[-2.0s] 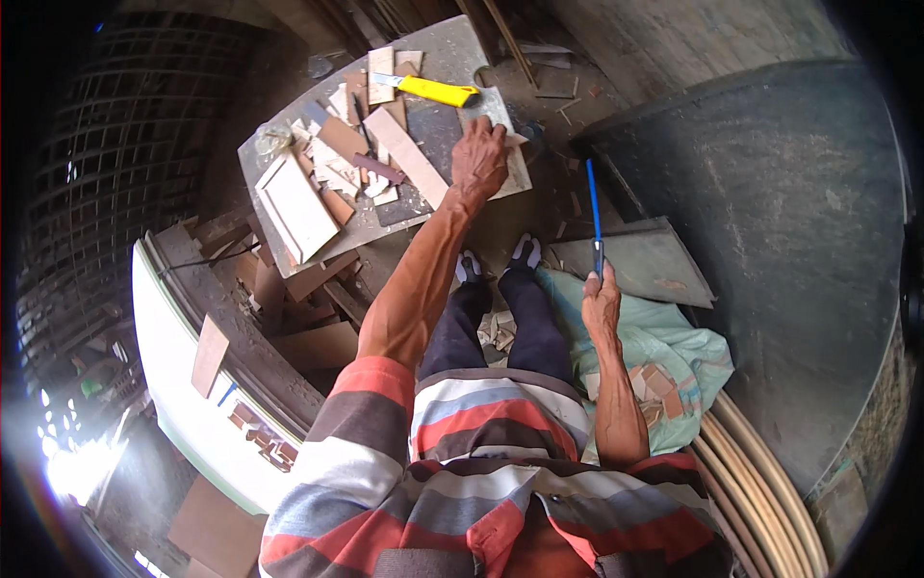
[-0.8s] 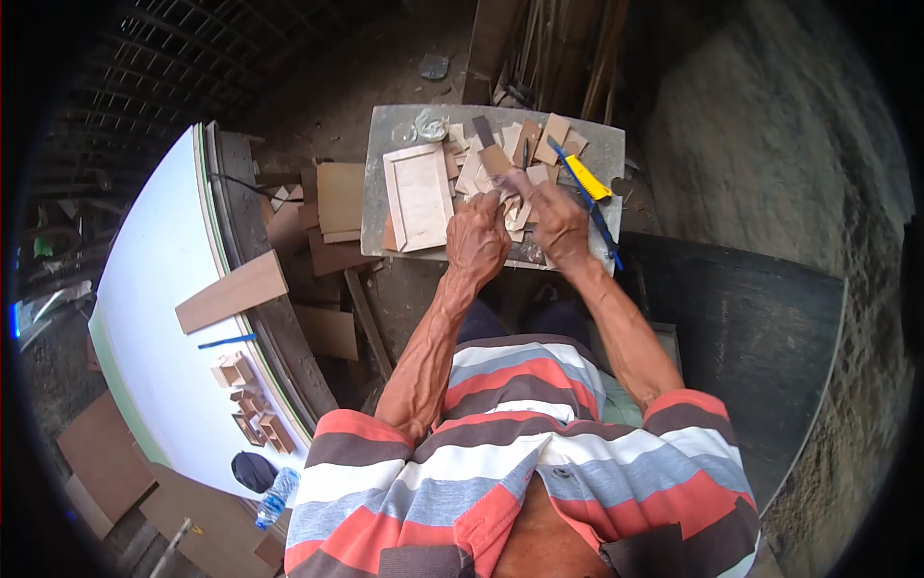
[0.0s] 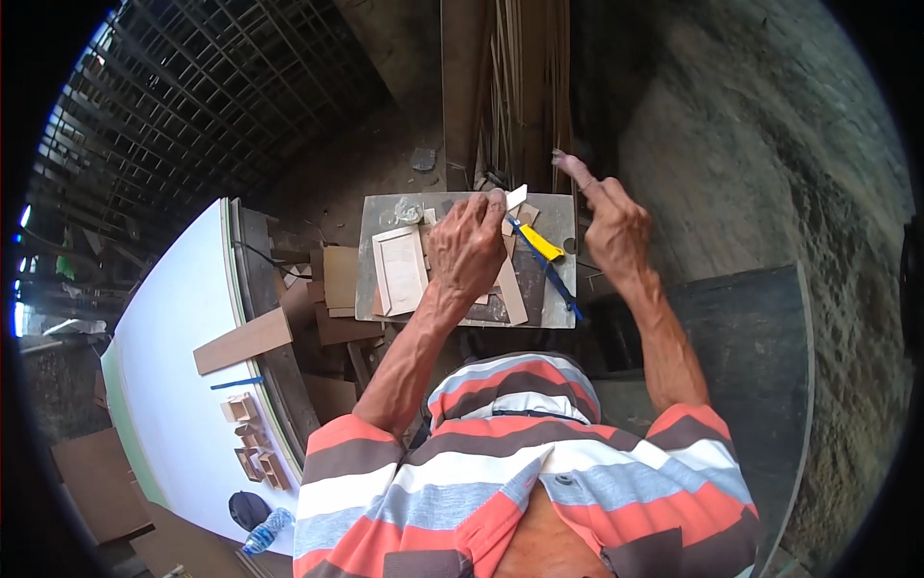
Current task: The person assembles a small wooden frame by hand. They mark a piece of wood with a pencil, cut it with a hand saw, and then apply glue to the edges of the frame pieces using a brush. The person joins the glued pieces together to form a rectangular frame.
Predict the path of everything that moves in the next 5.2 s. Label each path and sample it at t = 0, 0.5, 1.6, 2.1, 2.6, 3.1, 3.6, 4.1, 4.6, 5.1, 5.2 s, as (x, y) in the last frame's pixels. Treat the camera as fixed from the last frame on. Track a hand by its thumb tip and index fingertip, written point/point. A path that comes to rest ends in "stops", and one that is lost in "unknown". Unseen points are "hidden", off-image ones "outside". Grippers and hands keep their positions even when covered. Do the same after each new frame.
small mitred wood strip: (513, 199) (502, 188) (548, 211) (545, 243) (562, 250) (540, 264) (542, 264) (545, 264) (512, 271) (465, 288) (451, 293)
reddish-brown sanding stick: (573, 169) (587, 169) (568, 185) (564, 197) (599, 229) (607, 215) (600, 223) (616, 211) (532, 257) (534, 236) (522, 243)
left hand: (494, 216)/(506, 187) (488, 210)/(494, 191) (544, 222)/(552, 239) (531, 244)/(561, 254) (559, 262)/(555, 251) (529, 251)/(551, 264) (537, 257)/(551, 274) (535, 259)/(546, 270) (508, 261)/(514, 267) (463, 287)/(464, 293) (446, 294)/(449, 298)
right hand: (570, 199)/(540, 171) (593, 199)/(563, 171) (586, 218)/(566, 184) (595, 238)/(570, 202) (617, 249)/(592, 218) (618, 248)/(598, 207) (610, 248)/(590, 217) (619, 238)/(606, 202) (556, 268)/(535, 238) (543, 250)/(544, 236) (530, 249)/(531, 230)

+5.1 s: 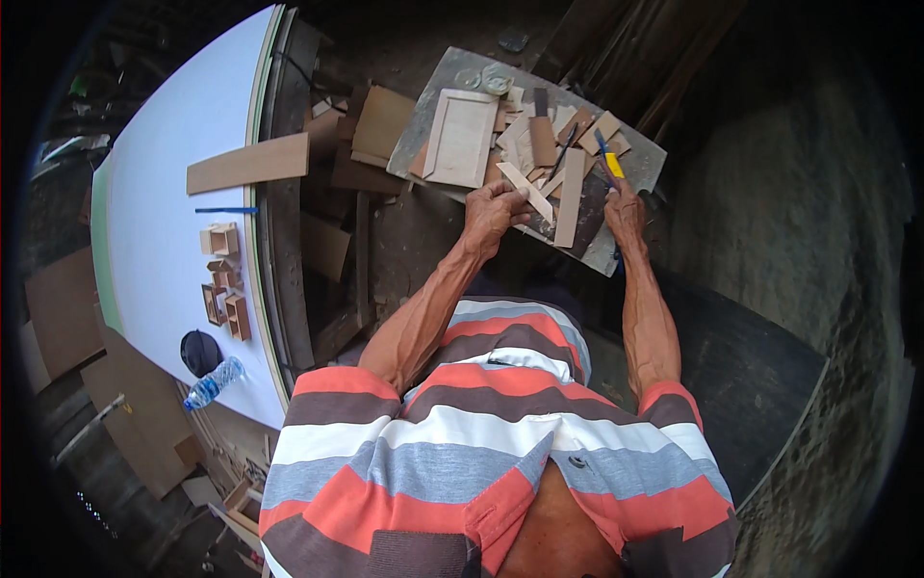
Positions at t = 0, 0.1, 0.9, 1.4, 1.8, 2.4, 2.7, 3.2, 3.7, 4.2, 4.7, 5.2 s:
small mitred wood strip: (525, 192) (504, 190) (452, 188) (448, 186) (459, 189) (459, 191) (458, 195) (481, 198) (484, 200) (483, 195) (492, 198) (505, 200)
rectangular wooden frame panel: (461, 137) (461, 137) (461, 137) (461, 137) (461, 137) (461, 137) (461, 137) (461, 137) (467, 142) (471, 148) (467, 155) (479, 153)
left hand: (524, 191)/(522, 197) (498, 189)/(499, 194) (452, 193)/(453, 200) (452, 190)/(446, 195) (452, 186)/(450, 194) (454, 188)/(454, 195) (460, 195)/(459, 200) (462, 207)/(459, 194) (445, 168)/(425, 160) (450, 171)/(444, 170) (453, 183)/(451, 174) (465, 182)/(464, 170)
right hand: (612, 191)/(617, 178) (601, 184)/(611, 167) (467, 196)/(465, 183) (465, 195)/(463, 181) (488, 200)/(493, 178) (485, 201)/(487, 196) (481, 209)/(482, 204) (486, 195)/(486, 204) (493, 200)/(493, 204) (495, 197)/(494, 202) (504, 193)/(516, 195) (517, 196)/(521, 199)

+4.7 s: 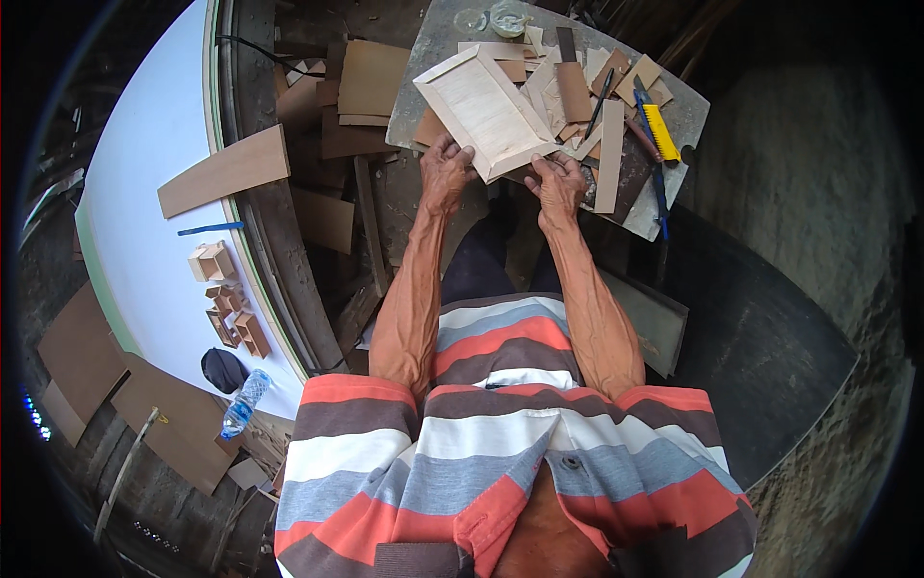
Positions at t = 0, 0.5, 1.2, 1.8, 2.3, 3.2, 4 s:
small mitred wood strip: (520, 160) (537, 164) (562, 161) (537, 148) (528, 145) (534, 135) (525, 87)
rectangular wooden frame panel: (485, 113) (502, 112) (527, 112) (485, 102) (475, 109) (461, 100) (461, 100)
left hand: (471, 148)/(466, 135) (487, 147)/(482, 130) (517, 152)/(502, 130) (512, 159)/(478, 132) (491, 158)/(481, 139) (480, 162)/(472, 163) (509, 97)/(509, 89)
right hand: (534, 155)/(546, 154) (550, 158)/(555, 160) (574, 153)/(562, 160) (545, 140)/(538, 145) (531, 135)/(537, 144) (539, 128)/(539, 134) (538, 29)/(546, 16)

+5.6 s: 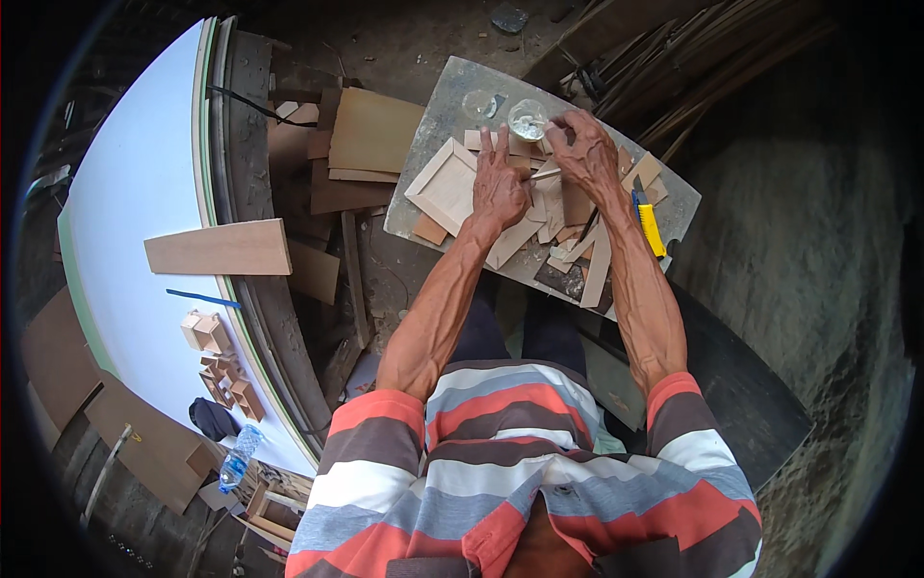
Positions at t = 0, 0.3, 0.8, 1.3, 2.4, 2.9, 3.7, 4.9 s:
small mitred wood strip: (541, 175) (543, 174) (541, 170) (460, 139) (557, 132) (553, 149) (486, 137) (450, 101)
clear plastic glue cup: (528, 120) (529, 120) (529, 129) (550, 122) (574, 201) (548, 203) (545, 166) (522, 115)
thin glue applicator stick: (546, 126) (543, 121) (555, 121) (568, 121) (621, 232) (603, 245) (588, 146) (574, 110)
left hand: (528, 186)/(525, 175) (526, 183)/(525, 175) (524, 178)/(529, 168) (464, 165)/(468, 148) (548, 142)/(567, 136) (521, 158)/(547, 153) (511, 134)/(496, 133) (469, 121)/(472, 107)
right hand: (558, 127)/(559, 123) (557, 116)/(560, 118) (562, 125)/(566, 118) (581, 127)/(585, 126) (623, 254)/(631, 250) (635, 255)/(626, 254) (612, 167)/(596, 162) (588, 125)/(584, 124)

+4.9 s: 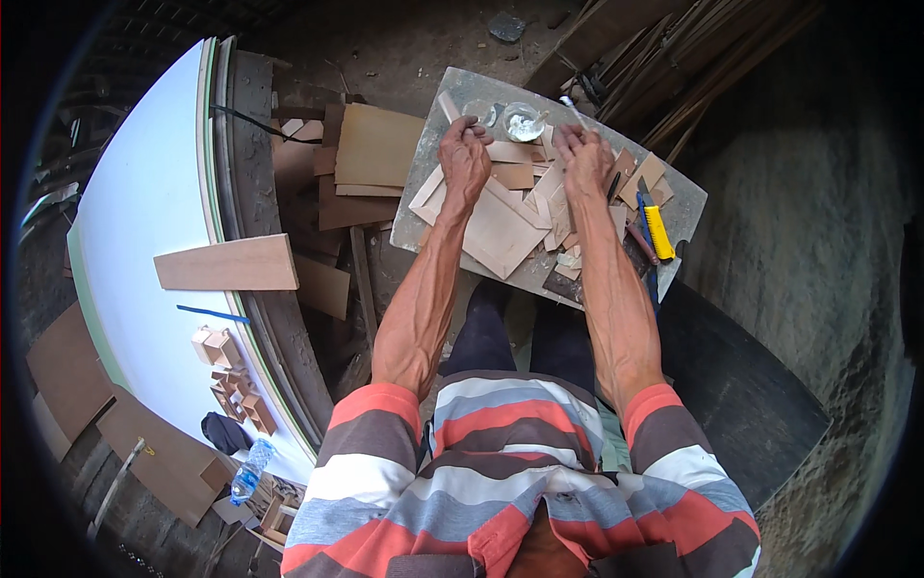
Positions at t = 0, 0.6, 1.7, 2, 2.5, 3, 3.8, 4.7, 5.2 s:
small mitred wood strip: (450, 111) (523, 250) (526, 227) (526, 226) (522, 237) (524, 239) (531, 234) (598, 315) (615, 323)
thin glue applicator stick: (575, 114) (621, 249) (634, 284) (634, 282) (635, 278) (634, 275) (635, 270) (633, 323) (651, 338)
left hand: (470, 131)/(473, 117) (509, 265)/(510, 257) (519, 245)/(512, 233) (525, 244)/(514, 234) (515, 261)/(497, 247) (517, 258)/(502, 247) (529, 248)/(519, 234) (587, 328)/(589, 310) (602, 336)/(603, 322)
right hand: (590, 129)/(585, 128) (636, 259)/(630, 259) (650, 294)/(645, 295) (650, 292)/(645, 293) (650, 289)/(645, 289) (650, 287)/(645, 286) (653, 282)/(647, 282) (651, 338)/(651, 330) (663, 355)/(668, 355)

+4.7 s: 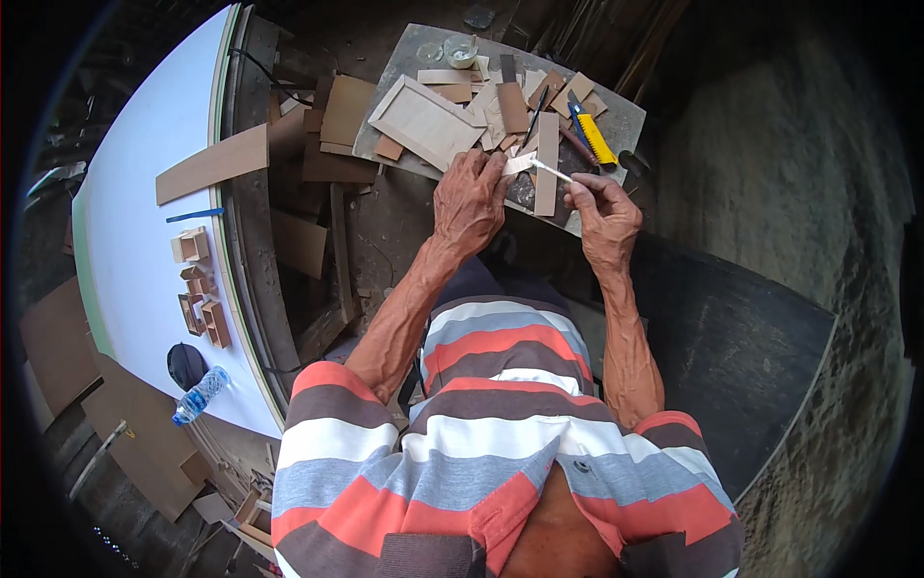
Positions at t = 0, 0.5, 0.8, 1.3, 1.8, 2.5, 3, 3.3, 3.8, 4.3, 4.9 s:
small mitred wood strip: (515, 165) (533, 171) (541, 174) (539, 172) (534, 173) (533, 173) (535, 179) (534, 176) (527, 151) stops
thin glue applicator stick: (553, 172) (571, 178) (588, 174) (573, 169) (583, 160) (577, 159) (560, 157) (553, 172) (559, 200) (552, 191) (553, 188)
left hand: (507, 180)/(505, 158) (523, 187)/(520, 169) (531, 189)/(527, 170) (531, 186)/(526, 171) (531, 179)/(534, 179) (529, 167)/(532, 167) (529, 169)/(536, 170) (529, 167)/(534, 166) (520, 145)/(523, 142) stops
right hand: (576, 186)/(575, 180) (593, 201)/(595, 195) (602, 197)/(602, 192) (589, 186)/(586, 176) (598, 181)/(594, 173) (595, 177)/(590, 166) (587, 172)/(580, 161) (582, 190)/(576, 179) (582, 217)/(575, 211) (582, 209)/(580, 202) (583, 203)/(581, 196)

